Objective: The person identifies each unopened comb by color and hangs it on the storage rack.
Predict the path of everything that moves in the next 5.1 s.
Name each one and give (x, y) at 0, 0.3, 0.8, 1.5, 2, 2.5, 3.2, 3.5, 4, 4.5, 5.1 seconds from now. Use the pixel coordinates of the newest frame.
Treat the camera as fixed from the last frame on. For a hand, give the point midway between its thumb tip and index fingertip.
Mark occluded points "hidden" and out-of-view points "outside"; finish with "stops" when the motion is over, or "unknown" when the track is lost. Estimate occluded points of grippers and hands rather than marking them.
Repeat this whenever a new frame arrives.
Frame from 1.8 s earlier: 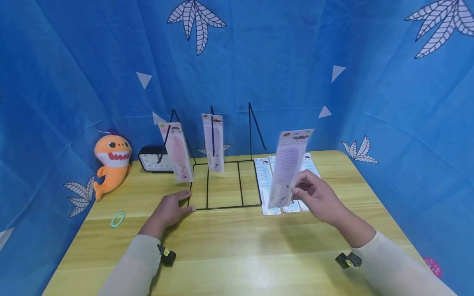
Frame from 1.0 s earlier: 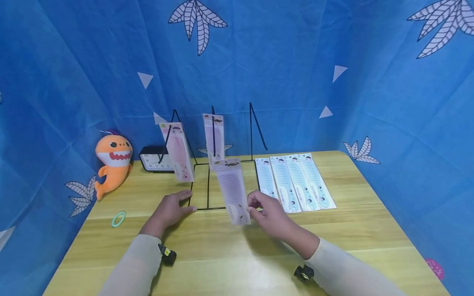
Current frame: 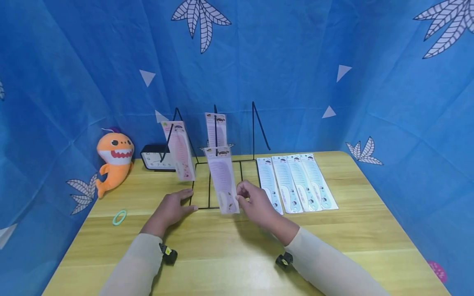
packaged purple comb: (223, 180) (222, 171) (220, 159) (218, 151) stops
right hand: (239, 195) (237, 184) (235, 173) (231, 167) (231, 164) (230, 164) (230, 163) (231, 163) (230, 163) (254, 171) (323, 180)

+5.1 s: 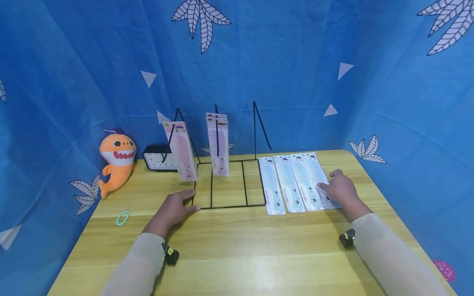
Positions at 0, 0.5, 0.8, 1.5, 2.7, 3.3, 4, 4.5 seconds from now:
packaged pale green comb: (320, 179) (323, 180) (328, 181) (331, 182) (299, 166) (272, 182) (270, 178) (264, 163)
right hand: (326, 179) (332, 184) (336, 187) (340, 187) (302, 179) (283, 192) (280, 188) (274, 172)

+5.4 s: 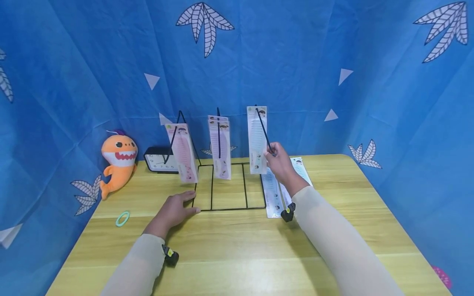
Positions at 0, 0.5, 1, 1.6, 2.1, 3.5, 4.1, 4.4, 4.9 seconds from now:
packaged pale green comb: (301, 171) (301, 171) (301, 171) (301, 171) (301, 171) (317, 185) (324, 184) (323, 174) (320, 155)
right hand: (267, 151) (265, 150) (265, 149) (267, 147) (279, 166) (325, 200) (338, 190) (337, 184) (318, 174)

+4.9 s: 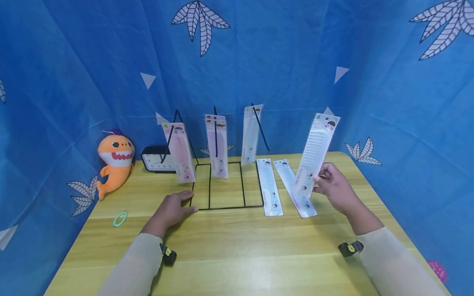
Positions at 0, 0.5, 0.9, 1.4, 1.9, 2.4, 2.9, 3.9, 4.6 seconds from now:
packaged pale green comb: (315, 155) (280, 181) (269, 181) (266, 180) (262, 171) (258, 154) (255, 146) stops
right hand: (314, 172) (283, 193) (276, 196) (273, 194) (269, 186) (266, 169) (262, 160) (262, 156) (261, 155)

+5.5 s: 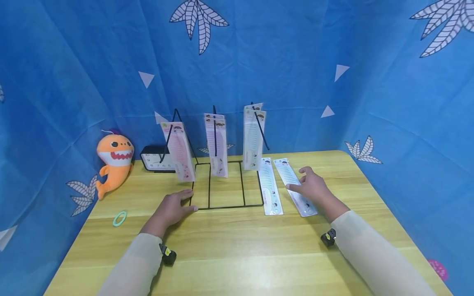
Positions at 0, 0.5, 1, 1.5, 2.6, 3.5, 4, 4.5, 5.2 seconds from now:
packaged pale green comb: (294, 186) (294, 187) (296, 189) (302, 191) (282, 173) (267, 177) (261, 173) (258, 160) (255, 149)
right hand: (294, 178) (298, 188) (304, 189) (312, 188) (288, 184) (277, 187) (272, 183) (268, 170) (265, 159)

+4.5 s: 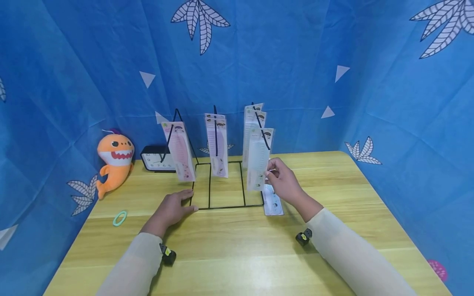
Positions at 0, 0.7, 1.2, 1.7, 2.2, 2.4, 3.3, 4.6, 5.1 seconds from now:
packaged pale green comb: (258, 160) (256, 149) stops
packaged pale green comb: (272, 199) (272, 199) (272, 199) (272, 199) (272, 199) (272, 199) (274, 184) (287, 185) (295, 187)
right hand: (268, 170) (266, 159) (264, 156) (264, 156) (265, 156) (265, 156) (276, 186) (293, 189) (304, 185)

